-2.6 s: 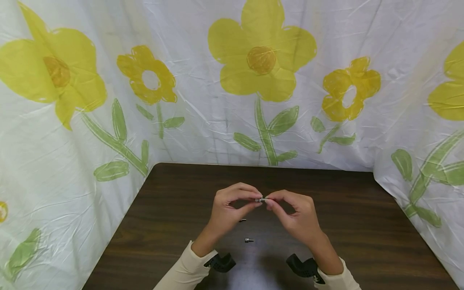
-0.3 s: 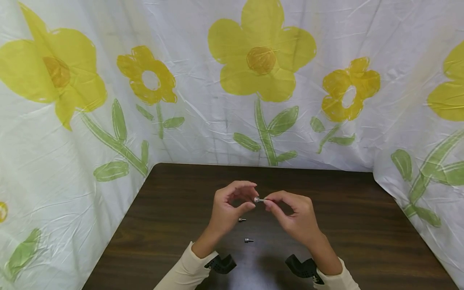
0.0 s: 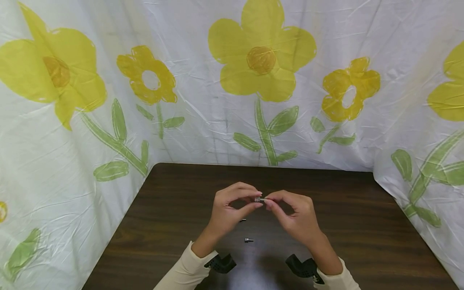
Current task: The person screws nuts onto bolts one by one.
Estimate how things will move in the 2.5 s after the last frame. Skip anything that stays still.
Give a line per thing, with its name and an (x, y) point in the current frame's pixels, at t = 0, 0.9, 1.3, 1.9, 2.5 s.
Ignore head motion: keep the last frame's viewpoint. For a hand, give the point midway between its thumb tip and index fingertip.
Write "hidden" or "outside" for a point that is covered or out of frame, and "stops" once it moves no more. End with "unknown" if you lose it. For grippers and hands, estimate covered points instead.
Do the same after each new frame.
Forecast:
silver bolt: (260, 200) (261, 195) (264, 192) (271, 200) (273, 210)
small silver nut: (258, 199) (259, 195) (262, 192) (269, 200) (271, 210)
left hand: (257, 201) (257, 196) (260, 194) (267, 201) (270, 211)
right hand: (264, 203) (263, 198) (266, 196) (271, 203) (272, 213)

